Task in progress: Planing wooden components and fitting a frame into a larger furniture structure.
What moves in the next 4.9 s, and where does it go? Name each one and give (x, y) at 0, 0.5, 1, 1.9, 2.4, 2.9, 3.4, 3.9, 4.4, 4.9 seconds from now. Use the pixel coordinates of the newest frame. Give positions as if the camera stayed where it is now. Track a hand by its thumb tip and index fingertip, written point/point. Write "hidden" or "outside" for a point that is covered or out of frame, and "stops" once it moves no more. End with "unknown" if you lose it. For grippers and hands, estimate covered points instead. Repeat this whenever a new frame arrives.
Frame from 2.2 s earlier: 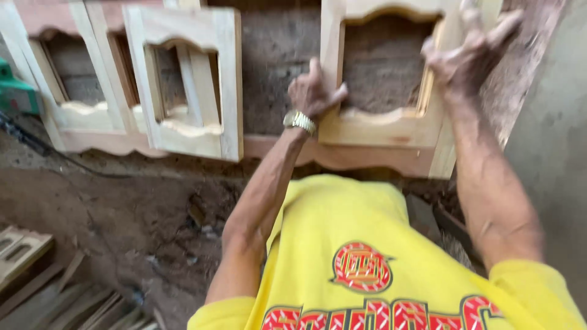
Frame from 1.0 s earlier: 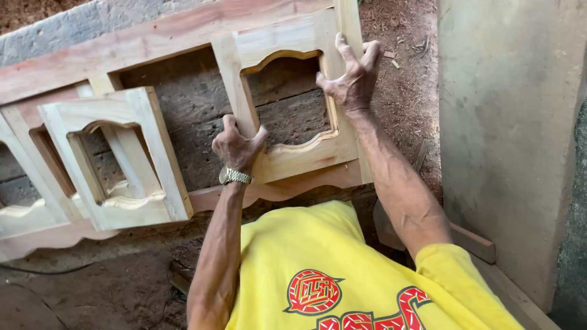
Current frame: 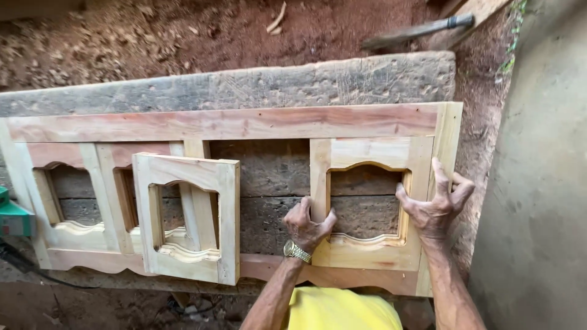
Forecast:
small wooden door frame with curved cutout: (367, 203) (369, 196) (366, 198) (366, 196) (361, 195) (366, 202) (361, 201) (363, 206) (362, 207) (348, 262)
left hand: (333, 209)/(314, 203) (333, 208)/(316, 202) (333, 206)/(310, 193) (334, 204)/(315, 202) (343, 208)/(313, 205) (342, 217)/(312, 211) (340, 230)/(309, 226) (332, 241)/(309, 236) (332, 236)/(315, 221) (313, 290)/(299, 274)
right hand: (400, 182)/(434, 160) (401, 181)/(429, 161) (405, 177)/(425, 167) (404, 176)/(432, 162) (467, 187)/(467, 170) (397, 199)/(454, 172) (406, 234)/(444, 219) (437, 229)/(441, 220) (441, 241)/(440, 237) outside/(418, 290)

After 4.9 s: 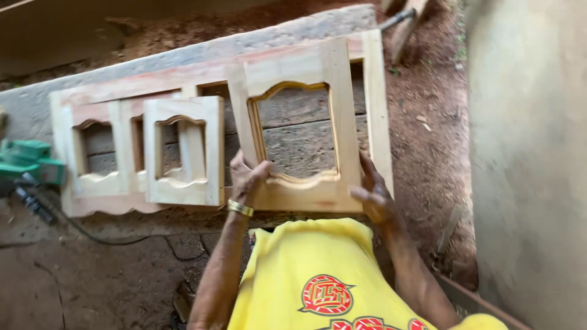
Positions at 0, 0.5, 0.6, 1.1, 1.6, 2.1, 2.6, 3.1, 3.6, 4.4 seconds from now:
small wooden door frame with curved cutout: (293, 128) (178, 235) (156, 258) outside (41, 325) (27, 253) (15, 251) (18, 250) (24, 247) (33, 241)
green electric planer: (28, 167) (28, 167) (28, 167) (28, 167) (28, 167) (21, 164) (46, 185) (21, 255) (48, 249) (16, 255)
left hand: (272, 166)/(262, 158) (222, 249)/(221, 250) (209, 267)/(208, 267) outside (47, 316)/(46, 320) (26, 244)/(33, 252) (10, 243)/(23, 245) (20, 263)/(31, 247) (61, 243)/(45, 244) (74, 243)/(68, 239)
right hand: (340, 192)/(352, 148) outside/(170, 256) outside/(136, 285) outside (7, 242)/outside (4, 173)/(4, 167) outside/(23, 184) outside/(6, 263) (38, 271)/(35, 265) (10, 274)/(3, 270)

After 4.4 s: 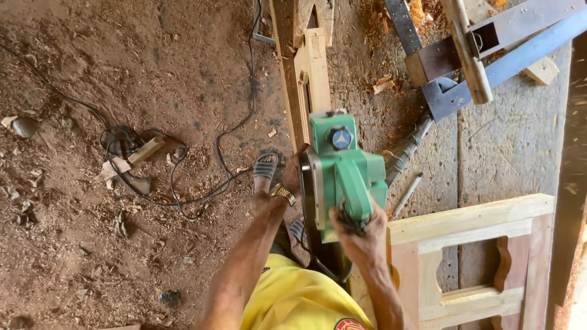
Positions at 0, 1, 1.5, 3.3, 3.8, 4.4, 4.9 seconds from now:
small wooden door frame with curved cutout: (314, 87) (313, 93) (313, 84) (317, 105) stops
green electric planer: (343, 176) (346, 217) (342, 190) (510, 187) stops
wooden hand plane with cross handle: (482, 39) (482, 39) (482, 39) (482, 39) (451, 107) (328, 193) (328, 102)
left hand: (316, 167)/(320, 154) (325, 177)/(323, 149) (325, 170)/(325, 143) (318, 158)/(322, 140) (307, 230)/(270, 174) (321, 250)/(320, 227) (326, 145)/(318, 113)
right hand: (329, 213)/(339, 207) (338, 264)/(346, 256) (331, 232)/(339, 226) (473, 109)/(558, 83) (441, 156)/(452, 145) (353, 235)/(342, 214) (354, 140)/(344, 114)

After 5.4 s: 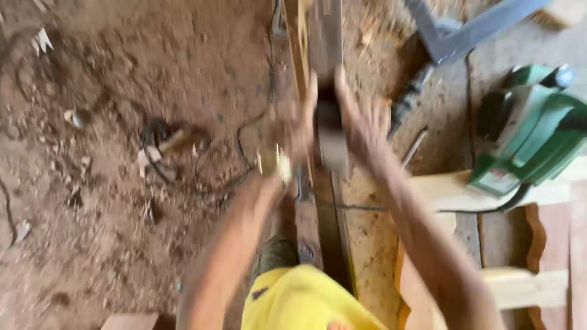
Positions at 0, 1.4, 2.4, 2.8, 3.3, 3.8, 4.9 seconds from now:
wooden hand plane with cross handle: (328, 82) (310, 14) (327, 85) (314, 16) (328, 135) outside (310, 5)
left hand: (310, 101)/(314, 69) (307, 54)/(300, 25) (331, 96)/(304, 71) (319, 16)/outside (309, 165)/(317, 126) (298, 15)/(294, 29) (309, 12)/outside
right hand: (354, 102)/(341, 71) (340, 46)/(322, 17) (337, 109)/(338, 67) outside (352, 157)/(339, 122) (331, 26)/outside (325, 13)/outside

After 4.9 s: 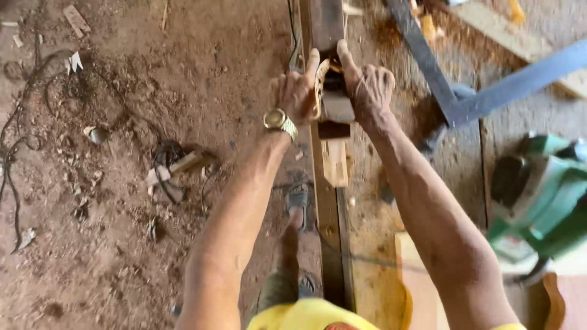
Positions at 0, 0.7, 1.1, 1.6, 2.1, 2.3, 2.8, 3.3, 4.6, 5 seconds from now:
small wooden door frame with curved cutout: (335, 161) (335, 161) (335, 161) (335, 161) (335, 161) (335, 161) (335, 161) (335, 161) (335, 161) (331, 133)
wooden hand plane with cross handle: (331, 60) (329, 14) (334, 88) (341, 146) (326, 39) (331, 113) (334, 127) (334, 125) (387, 75) (470, 70)
left hand: (332, 74)/(317, 48) (314, 16)/(309, 9) (339, 99)/(320, 61) (355, 176)/(327, 140) (314, 20)/(314, 35) (332, 142)/(317, 124) (321, 159)/(322, 126) (315, 144)/(320, 114) (289, 127)/(271, 103) (349, 135)/(334, 142)
right hand: (346, 70)/(345, 41) (355, 14)/outside (348, 88)/(344, 56) (356, 170)/(359, 138) (345, 33)/(340, 2) (349, 138)/(344, 114) (362, 165)/(349, 124) (355, 167)/(349, 125) (399, 108)/(406, 93) (429, 102)/(494, 76)

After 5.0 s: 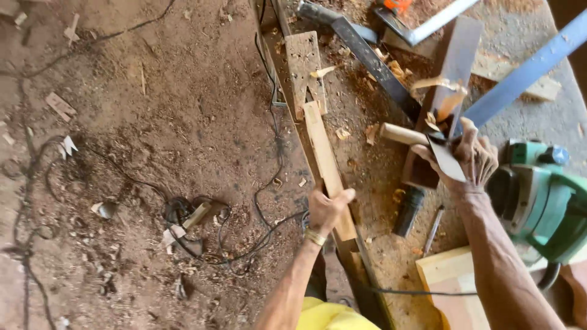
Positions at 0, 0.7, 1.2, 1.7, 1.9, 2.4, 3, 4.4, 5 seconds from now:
small wooden door frame with curved cutout: (327, 167) outside outside outside outside outside outside stops
wooden hand plane with cross handle: (442, 105) outside hidden hidden hidden hidden hidden hidden hidden
left hand: (349, 191)/(337, 198) outside outside outside outside outside outside outside outside
right hand: (414, 149)/(466, 120) outside outside outside outside outside outside outside outside

